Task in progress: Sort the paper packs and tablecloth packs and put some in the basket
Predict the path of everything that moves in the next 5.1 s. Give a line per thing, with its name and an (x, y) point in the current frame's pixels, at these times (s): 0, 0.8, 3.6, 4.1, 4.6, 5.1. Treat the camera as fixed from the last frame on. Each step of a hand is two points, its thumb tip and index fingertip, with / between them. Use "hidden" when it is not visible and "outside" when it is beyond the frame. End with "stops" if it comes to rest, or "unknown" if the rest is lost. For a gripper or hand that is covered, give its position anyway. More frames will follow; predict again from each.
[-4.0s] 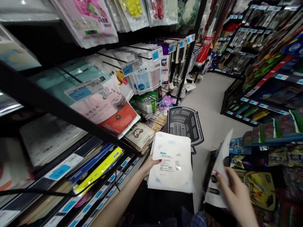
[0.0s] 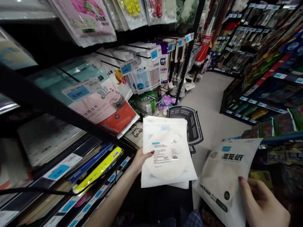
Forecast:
stack of white steamer paper packs: (167, 152) (169, 160) (166, 147) (172, 158) (170, 158) (170, 159)
white steamer paper pack: (226, 180) (170, 160) (166, 149) (172, 158) hidden hidden
white steamer paper pack: hidden hidden hidden (229, 180) (172, 161) (170, 159)
left hand: (155, 152)/(155, 145) (161, 158)/(162, 151) (148, 147)/(150, 137) (162, 157)/(163, 150) (160, 156)/(161, 151) (162, 158)/(163, 151)
right hand: (236, 181)/(238, 184) (178, 161)/(184, 152) unknown

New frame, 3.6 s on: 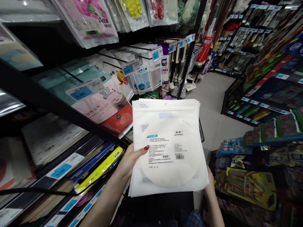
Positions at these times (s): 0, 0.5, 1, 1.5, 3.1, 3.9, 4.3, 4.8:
stack of white steamer paper packs: (168, 148) (173, 158) (171, 159) (171, 159) (161, 142) (171, 157) (164, 156) (170, 159)
white steamer paper pack: (168, 149) (173, 158) hidden hidden hidden hidden hidden hidden
white steamer paper pack: hidden (231, 182) (173, 162) (171, 159) (161, 143) (171, 157) (161, 157) hidden
white steamer paper pack: hidden hidden hidden hidden (183, 185) (235, 190) (182, 159) (171, 160)
left hand: (150, 147)/(151, 137) (163, 157)/(164, 151) (161, 156)/(162, 152) (163, 158)/(164, 151) (143, 144)/(141, 131) (163, 156)/(163, 148) (158, 149)/(162, 149) (160, 155)/(162, 148)

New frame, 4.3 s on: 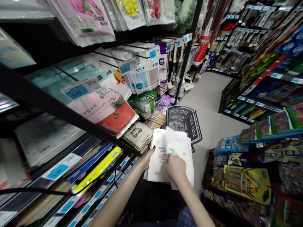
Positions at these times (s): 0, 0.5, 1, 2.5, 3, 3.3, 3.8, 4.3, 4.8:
stack of white steamer paper packs: (162, 155) (168, 158) (168, 157) (156, 142) (154, 140) (154, 143) (162, 156) (169, 158) (169, 158)
white steamer paper pack: (180, 158) (169, 158) (168, 157) (156, 142) (154, 140) (154, 144) (161, 157) hidden hidden
white steamer paper pack: hidden hidden hidden hidden (196, 169) (219, 181) (182, 157) (169, 159) (169, 158)
left hand: (156, 148)/(160, 148) (159, 154)/(160, 147) (159, 153)/(161, 147) (142, 144)/(139, 130) (140, 144)/(138, 130) (141, 146)/(139, 134) (162, 158)/(163, 150) stops
right hand: (168, 160)/(169, 161) (180, 160)/(185, 149) (178, 160)/(180, 148) unknown

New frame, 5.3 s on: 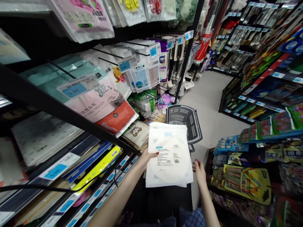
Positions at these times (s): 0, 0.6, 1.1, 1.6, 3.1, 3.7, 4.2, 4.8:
stack of white steamer paper packs: (169, 155) (146, 137) (145, 138) (150, 141) (169, 148) (168, 156) (168, 157) (170, 156)
white steamer paper pack: (169, 155) (146, 139) (145, 139) (150, 142) (169, 140) hidden hidden hidden
white steamer paper pack: hidden (172, 173) (173, 175) (183, 166) (174, 167) (169, 159) (168, 157) (170, 156)
left hand: (159, 154)/(159, 146) (134, 141)/(131, 128) (132, 142)/(129, 130) (135, 144)/(132, 130) (160, 155)/(160, 148) stops

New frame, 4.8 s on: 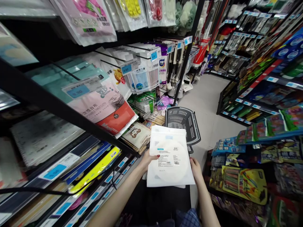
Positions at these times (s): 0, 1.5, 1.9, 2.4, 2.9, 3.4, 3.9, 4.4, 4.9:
stack of white steamer paper packs: (169, 156) (152, 144) (140, 139) (135, 138) (156, 150) (167, 149) (166, 153) (168, 159) (169, 159)
white steamer paper pack: (169, 156) (152, 145) (140, 141) (135, 139) (156, 150) (159, 144) (157, 147) hidden hidden
white steamer paper pack: hidden hidden (175, 170) (180, 164) (226, 179) (177, 168) (176, 166) (170, 161) (169, 160)
left hand: (160, 157)/(159, 147) (134, 148)/(131, 133) (125, 145)/(121, 131) (122, 145)/(118, 132) (143, 151)/(142, 141) (159, 153)/(160, 149) (159, 154)/(160, 149) (159, 155)/(160, 149) (162, 159)/(161, 149)

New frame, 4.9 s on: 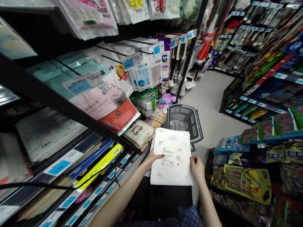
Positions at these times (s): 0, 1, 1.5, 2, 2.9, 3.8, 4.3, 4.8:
stack of white steamer paper packs: (171, 157) (148, 140) (151, 143) (158, 147) (170, 155) (175, 155) (154, 139) (141, 138)
white steamer paper pack: (171, 158) (148, 142) (151, 145) (158, 147) hidden hidden hidden hidden
white steamer paper pack: hidden (173, 171) (182, 170) (178, 165) (170, 155) (175, 155) (153, 139) (139, 139)
white steamer paper pack: hidden hidden hidden (179, 180) hidden hidden (175, 178) (184, 160)
left hand: (164, 156)/(164, 147) (135, 145)/(130, 132) (137, 146)/(133, 134) (145, 149)/(143, 137) (162, 150)/(162, 144) (164, 152)/(163, 144) (140, 143)/(138, 133) (125, 143)/(124, 131)
right hand: (192, 158)/(192, 159) (185, 162)/(189, 163) (192, 163)/(192, 162) unknown

